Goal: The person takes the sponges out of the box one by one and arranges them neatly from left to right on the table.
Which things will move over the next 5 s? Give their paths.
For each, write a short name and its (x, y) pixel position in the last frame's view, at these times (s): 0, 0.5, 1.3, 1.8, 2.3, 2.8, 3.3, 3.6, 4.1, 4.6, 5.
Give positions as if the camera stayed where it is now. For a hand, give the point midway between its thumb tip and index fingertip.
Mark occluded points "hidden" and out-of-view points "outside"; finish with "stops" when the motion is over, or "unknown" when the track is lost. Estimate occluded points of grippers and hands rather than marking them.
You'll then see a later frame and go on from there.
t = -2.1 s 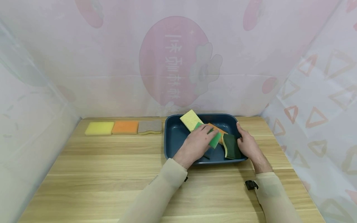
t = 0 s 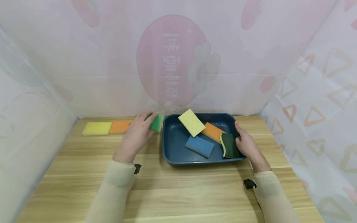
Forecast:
bright green sponge: (151, 121) (136, 120) (114, 124) (103, 129) (94, 137) (94, 144) (94, 144) (95, 143) (95, 141) (92, 141) (92, 141)
left hand: (151, 122) (137, 121) (114, 125) (104, 130) (96, 137) (96, 144) (95, 145) (96, 143) (97, 141) (113, 135) (129, 132)

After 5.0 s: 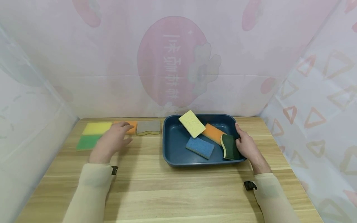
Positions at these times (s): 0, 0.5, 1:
left hand: (129, 133) (147, 132) (163, 131)

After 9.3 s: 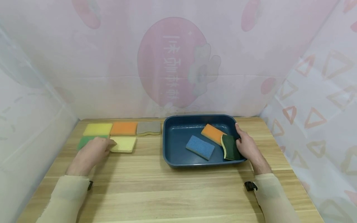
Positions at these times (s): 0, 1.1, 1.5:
left hand: (108, 149) (122, 143) (137, 140)

